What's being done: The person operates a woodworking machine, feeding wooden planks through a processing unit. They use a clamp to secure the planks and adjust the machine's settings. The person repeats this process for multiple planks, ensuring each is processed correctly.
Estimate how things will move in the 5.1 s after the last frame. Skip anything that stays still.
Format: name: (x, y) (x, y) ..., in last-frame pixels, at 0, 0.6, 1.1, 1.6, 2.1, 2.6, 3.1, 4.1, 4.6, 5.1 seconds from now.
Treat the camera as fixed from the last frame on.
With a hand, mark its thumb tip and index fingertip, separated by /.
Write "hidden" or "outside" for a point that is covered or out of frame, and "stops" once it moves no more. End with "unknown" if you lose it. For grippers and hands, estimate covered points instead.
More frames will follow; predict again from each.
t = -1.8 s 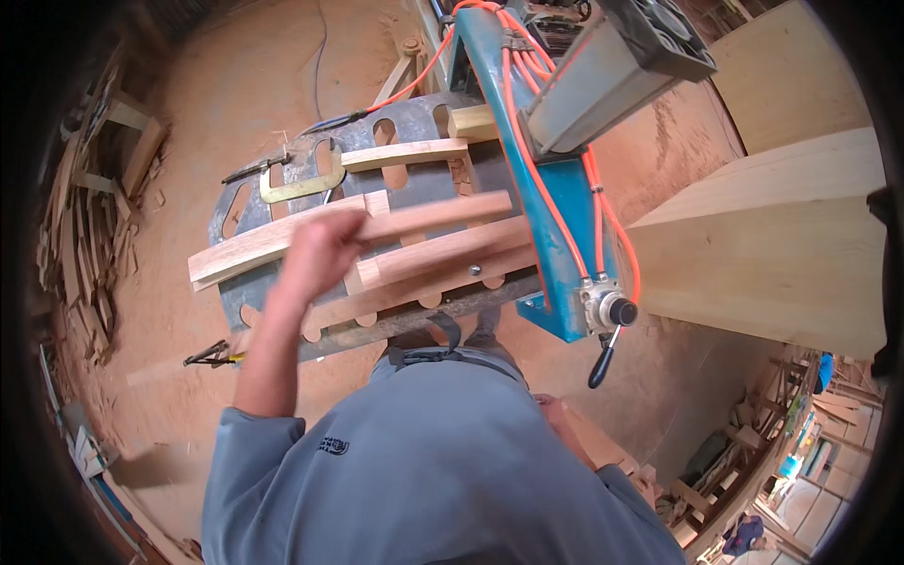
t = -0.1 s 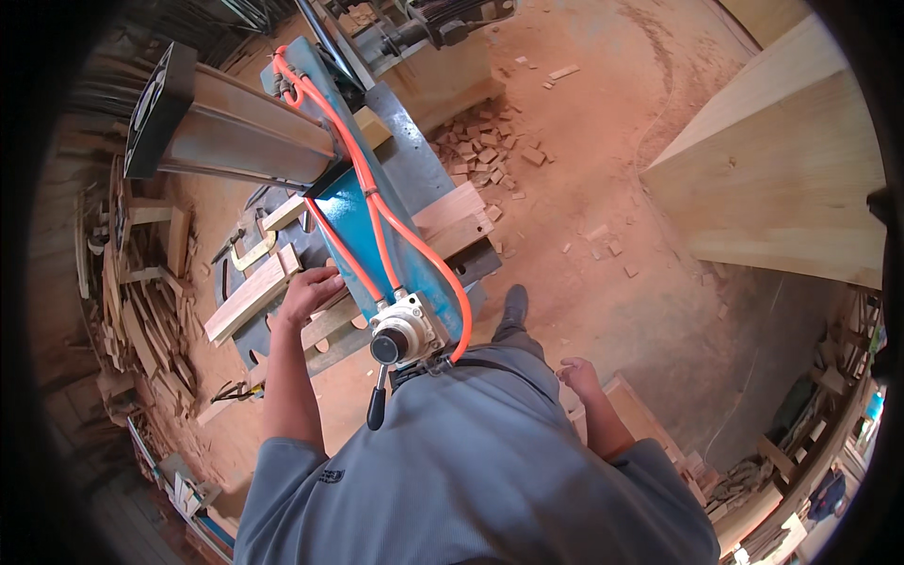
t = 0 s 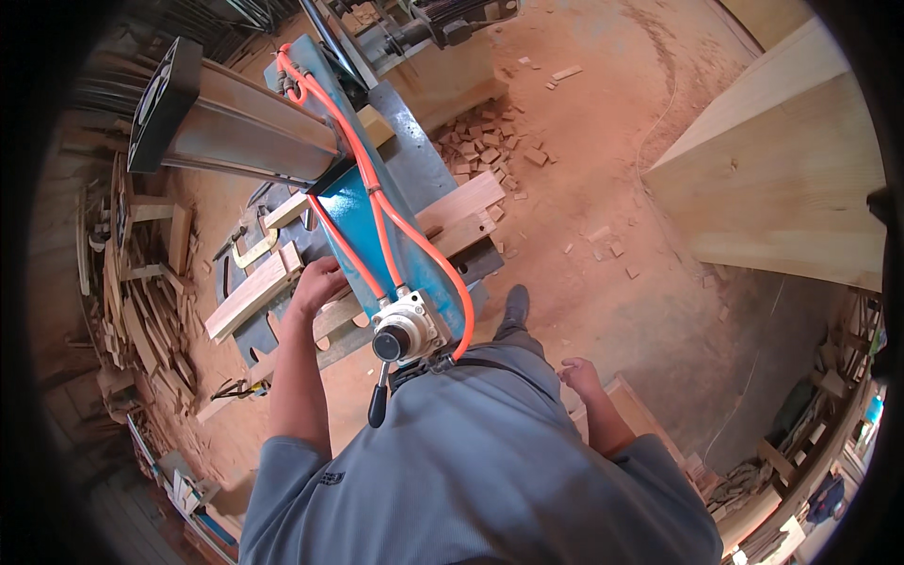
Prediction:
narrow reddish wooden strip: (427, 234) (437, 215) (381, 252) (380, 256) (427, 216) (424, 221) (427, 218) (436, 214) stops
pale wooden plank: (431, 218) (447, 212) (371, 268) (459, 205) stops
left hand: (352, 268)/(351, 268) (363, 258)/(363, 256) (381, 255)/(374, 246) (396, 236)/(401, 227) (379, 246)/(384, 239) (374, 243)/(379, 236) (370, 244)/(374, 238) stops
right hand: (562, 372)/(561, 364) (566, 380)/(565, 371) (555, 381)/(558, 371) (565, 385)/(564, 376) (598, 361)/(595, 352) (598, 360)/(595, 351) (596, 357)/(594, 348) (607, 355)/(602, 347) stops

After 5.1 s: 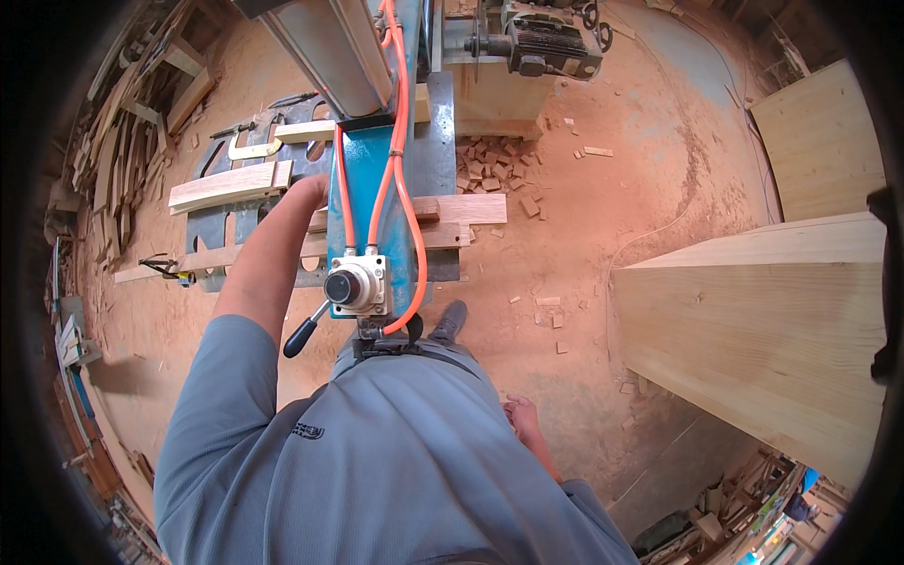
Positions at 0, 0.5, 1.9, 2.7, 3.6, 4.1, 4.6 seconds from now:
narrow reddish wooden strip: (422, 209) (420, 209) (366, 222) (387, 215) (369, 212) (351, 214) (351, 214)
short pale wooden plank: (311, 131) (311, 131) (311, 131) (311, 131) (311, 131) (315, 131) (342, 114)
black-handled valve lever: (302, 335) (302, 335) (302, 335) (365, 338) (381, 327) stops
left hand: (355, 198)/(359, 194) (354, 198)/(357, 195) (387, 209)/(385, 203) (388, 180)/(397, 194) (371, 190)/(381, 182) (289, 138)/(290, 128) (312, 124)/(311, 115)
right hand: (506, 404)/(506, 396) (505, 405)/(504, 397) (502, 361)/(506, 347) (381, 335)/(404, 302) (470, 286)/(521, 245) (466, 434)/(472, 433) (397, 451)/(402, 446)

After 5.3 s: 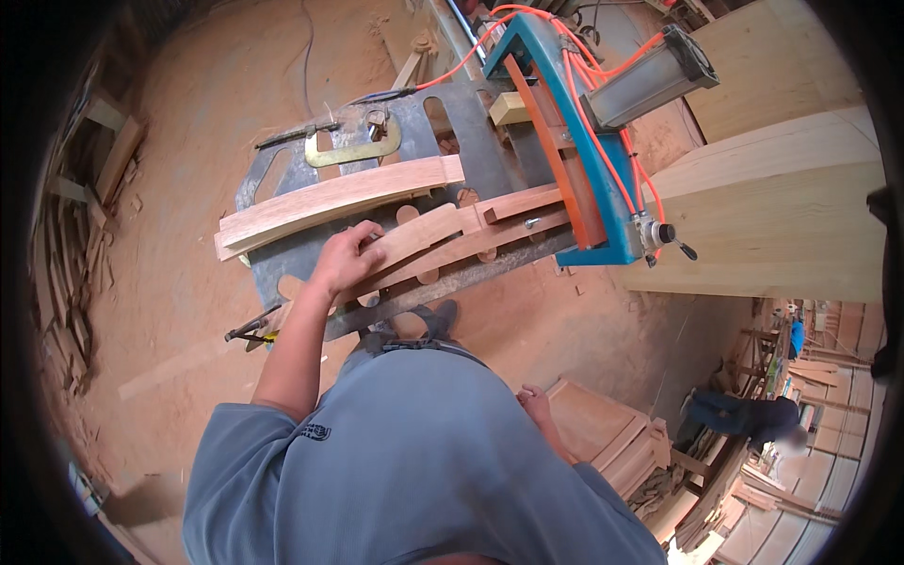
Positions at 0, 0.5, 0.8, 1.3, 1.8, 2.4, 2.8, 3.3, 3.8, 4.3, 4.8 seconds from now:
large yellowish C-clamp: (346, 153) (346, 153) (346, 153) (346, 153) (353, 148) (368, 208) (366, 296) (374, 289) (373, 290) (378, 293) (383, 294)
left hand: (383, 254)/(381, 237) (377, 247)/(369, 240) (379, 246)/(368, 242) (374, 183)/(374, 171) (329, 164)/(325, 146) (373, 188)/(377, 190) (373, 287)/(379, 286) (359, 258)/(342, 252) (374, 232)/(368, 217) (376, 231)/(369, 214) (377, 229)/(375, 209)
right hand: (520, 392)/(521, 385) (523, 389)/(528, 380) (528, 395)/(530, 389) (533, 372)/(533, 363) (505, 437)/(507, 429) (506, 318)/(492, 301) (463, 345)/(446, 332) (447, 345)/(439, 330) (450, 360)/(443, 348) (430, 336)/(442, 327) (431, 330)/(441, 322)

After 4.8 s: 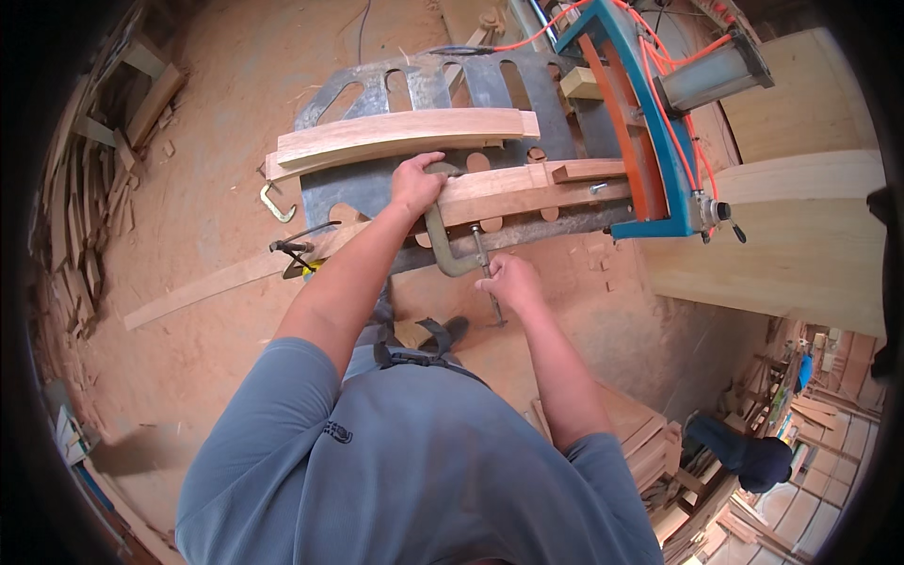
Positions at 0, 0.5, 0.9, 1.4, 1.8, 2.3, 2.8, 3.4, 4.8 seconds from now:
right hand: (482, 285)/(493, 278) (486, 285)/(492, 260) (485, 280)/(493, 256) (485, 276)/(492, 256) (486, 271)/(498, 259) (483, 279)/(492, 262) (478, 283)/(491, 254) (481, 285)/(489, 258) (468, 318)/(493, 278)

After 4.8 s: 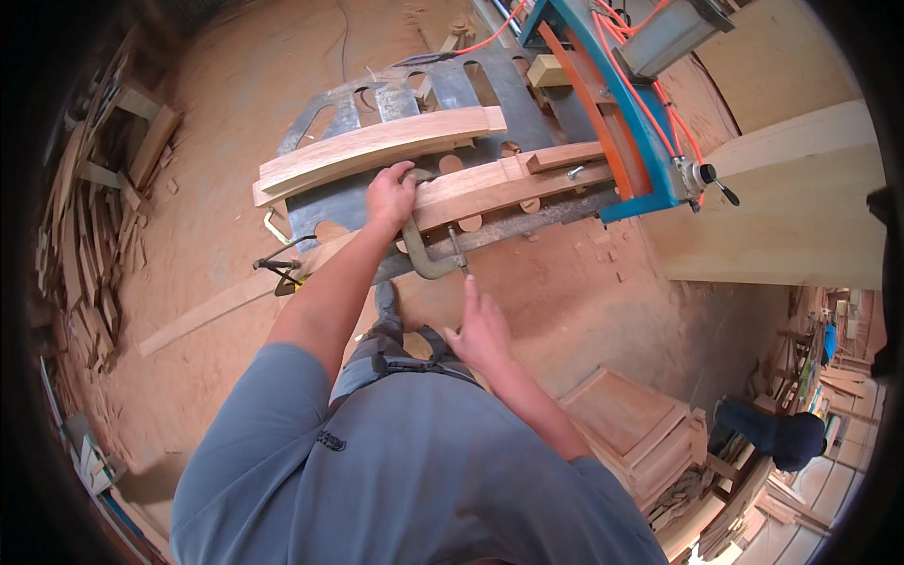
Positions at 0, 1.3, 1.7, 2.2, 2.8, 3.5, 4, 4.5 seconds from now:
slotted metal sliding table with blue press: (466, 154) (466, 154) (466, 154) (466, 154) (465, 147) (450, 149) stops
left hand: (412, 175)/(409, 163) (404, 185)/(398, 166) (402, 184)/(396, 164) (404, 183)/(393, 164) (353, 226)/(345, 216) (368, 233)/(355, 218) (358, 311)/(346, 293) (377, 403)/(369, 397)
right hand: (460, 320)/(480, 278) (450, 313)/(469, 279) (451, 308)/(459, 298) (450, 308)/(454, 301) (524, 293)/(531, 269) (492, 190)/(482, 156) (489, 193)/(482, 162) (479, 188)/(475, 151)

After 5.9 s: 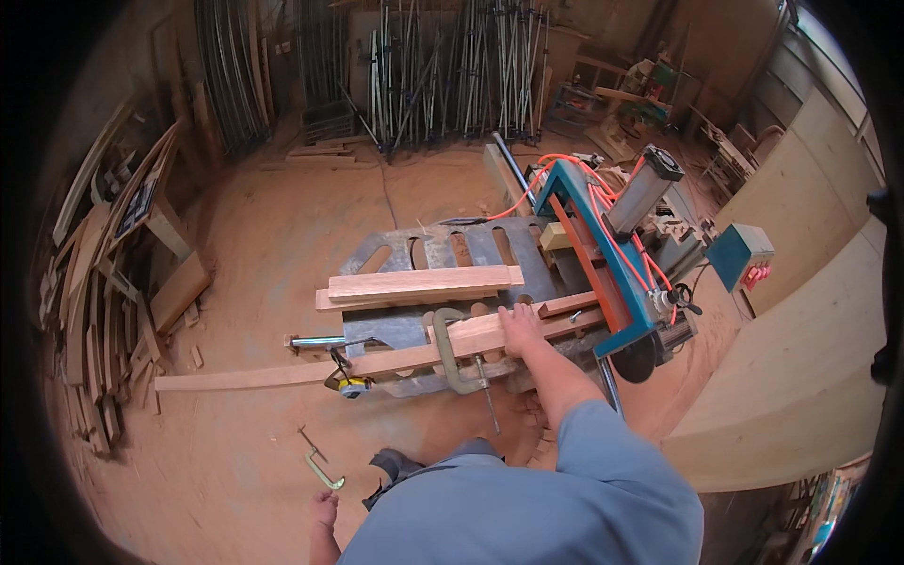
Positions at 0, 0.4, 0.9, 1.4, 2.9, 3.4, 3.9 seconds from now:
left hand: (334, 497)/(333, 494) (342, 531)/(344, 529) (355, 519)/(354, 515) (379, 556)/(378, 553) (370, 541)/(366, 538) (387, 554)/(385, 550) outside

